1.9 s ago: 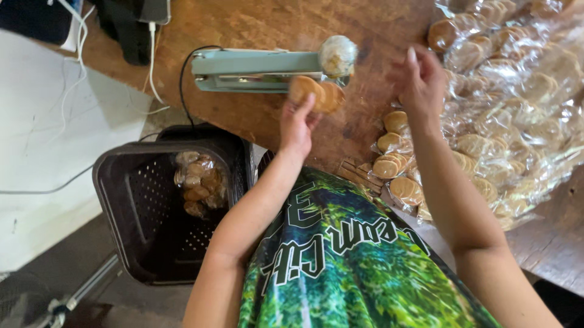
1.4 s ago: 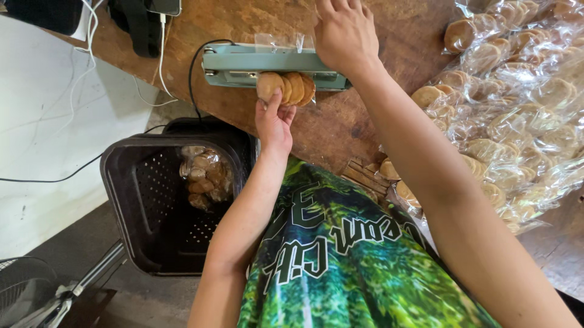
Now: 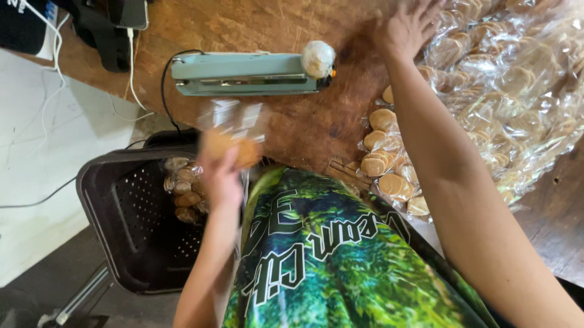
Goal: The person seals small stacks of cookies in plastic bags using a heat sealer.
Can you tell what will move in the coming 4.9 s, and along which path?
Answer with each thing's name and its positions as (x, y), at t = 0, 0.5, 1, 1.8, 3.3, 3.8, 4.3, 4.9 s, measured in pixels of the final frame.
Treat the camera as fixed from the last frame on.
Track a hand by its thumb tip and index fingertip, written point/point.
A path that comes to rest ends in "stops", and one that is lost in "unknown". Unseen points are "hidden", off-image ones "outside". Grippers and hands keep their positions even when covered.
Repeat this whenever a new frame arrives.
clear bag of pale cookies: hidden (404, 51) (315, 109) (265, 95) (235, 145) hidden hidden hidden
left hand: (230, 153)/(212, 140) (297, 123)/(315, 118) (310, 110)/(308, 102) (256, 97)/(253, 91) (236, 155)/(223, 137) (181, 197)/(170, 196) (268, 158)/(272, 139) (364, 124)/(362, 104)
right hand: (382, 12)/outside (419, 79)/(448, 50) (362, 93)/(370, 70) (293, 22)/(291, 16) unknown

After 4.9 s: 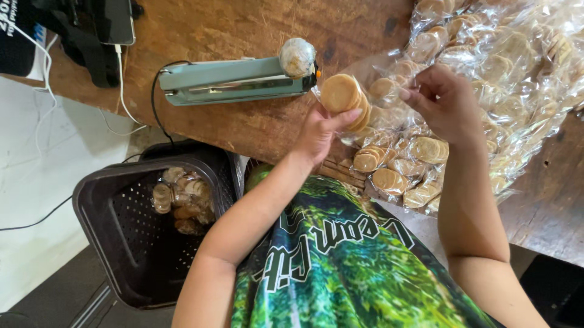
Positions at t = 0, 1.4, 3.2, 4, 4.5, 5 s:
clear bag of golden cookies: (347, 100) (250, 99) hidden hidden hidden hidden
clear bag of golden cookies: hidden hidden (458, 2) (255, 101) (243, 98) (245, 99)
left hand: (356, 114)/(353, 95) (237, 100)/(234, 95) (289, 138)/(290, 116) (246, 97)/(238, 98) (235, 94)/(227, 94) (237, 95)/(228, 91)
right hand: (404, 93)/(418, 92) (270, 36)/(262, 18) (488, 18)/(495, 10) (331, 34)/(335, 30) (267, 38)/(261, 22) (270, 37)/(264, 15)

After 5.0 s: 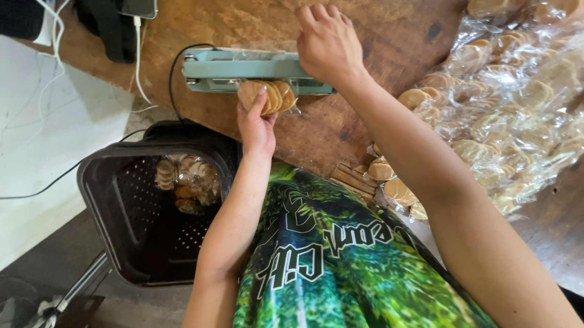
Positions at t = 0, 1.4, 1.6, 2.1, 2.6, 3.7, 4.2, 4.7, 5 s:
clear bag of pale cookies: hidden hidden (396, 117) (322, 115) (266, 93) (268, 93) (267, 139) (196, 167) (196, 167)
left hand: (260, 92)/(250, 85) (343, 122)/(361, 112) (375, 113)/(390, 95) (322, 115)/(316, 101) (259, 95)/(249, 86) (268, 95)/(256, 91) (260, 147)/(251, 130) (258, 146)/(259, 134) (379, 108)/(395, 93)

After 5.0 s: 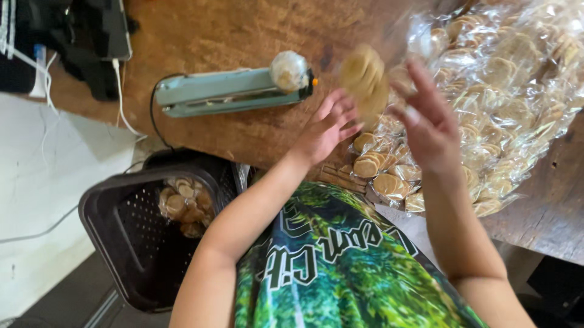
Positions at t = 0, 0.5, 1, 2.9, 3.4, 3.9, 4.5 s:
teal heat sealer with lever: (234, 91) (234, 91) (226, 101) (234, 100) stops
clear bag of pale cookies: (366, 82) (293, 117) (247, 120) (177, 212) hidden hidden hidden
left hand: (334, 111)/(350, 93) (289, 121)/(277, 112) (235, 125)/(229, 125) (181, 238)/(172, 238) (288, 161)/(284, 142) (257, 179)/(250, 165) (328, 122)/(342, 113)
right hand: (408, 116)/(416, 67) (327, 107)/(327, 82) (253, 68)/(235, 37) outside unknown

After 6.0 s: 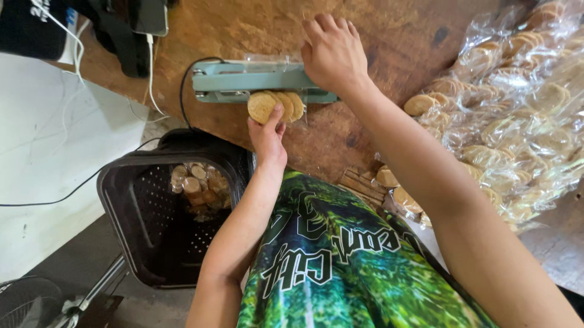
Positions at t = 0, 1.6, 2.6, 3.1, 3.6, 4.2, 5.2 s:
clear bag of golden cookies: hidden hidden (288, 100) (279, 97) (280, 98) (278, 123) hidden
left hand: (277, 105)/(263, 104) (349, 151)/(340, 117) (281, 100)/(280, 93) (270, 98)/(279, 95) (274, 99)/(271, 94) (277, 130)/(256, 116) (359, 122)/(356, 102)

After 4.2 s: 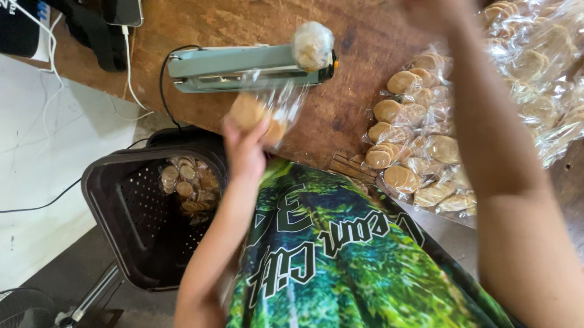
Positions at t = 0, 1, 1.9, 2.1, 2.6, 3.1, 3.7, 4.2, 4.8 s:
clear bag of golden-brown cookies: hidden (337, 108) (258, 87) (259, 87) (258, 86) (256, 125) hidden hidden hidden
clear bag of golden cookies: hidden hidden hidden hidden hidden hidden (399, 37) (343, 110) (254, 85)
left hand: (257, 124)/(236, 111) (338, 107)/(334, 88) (251, 85)/(243, 78) (252, 85)/(244, 78) (256, 88)/(239, 88) (258, 136)/(238, 112) (305, 137)/(291, 105) (345, 110)/(345, 98) (245, 86)/(238, 79)
right hand: (400, 6)/(399, 6) (377, 69)/(381, 71) (282, 21)/(273, 1) (283, 21)/(277, 4) (285, 19)/(282, 3) (387, 4)/outside (443, 41)/(448, 43) (369, 111)/(357, 89) (272, 28)/(264, 11)

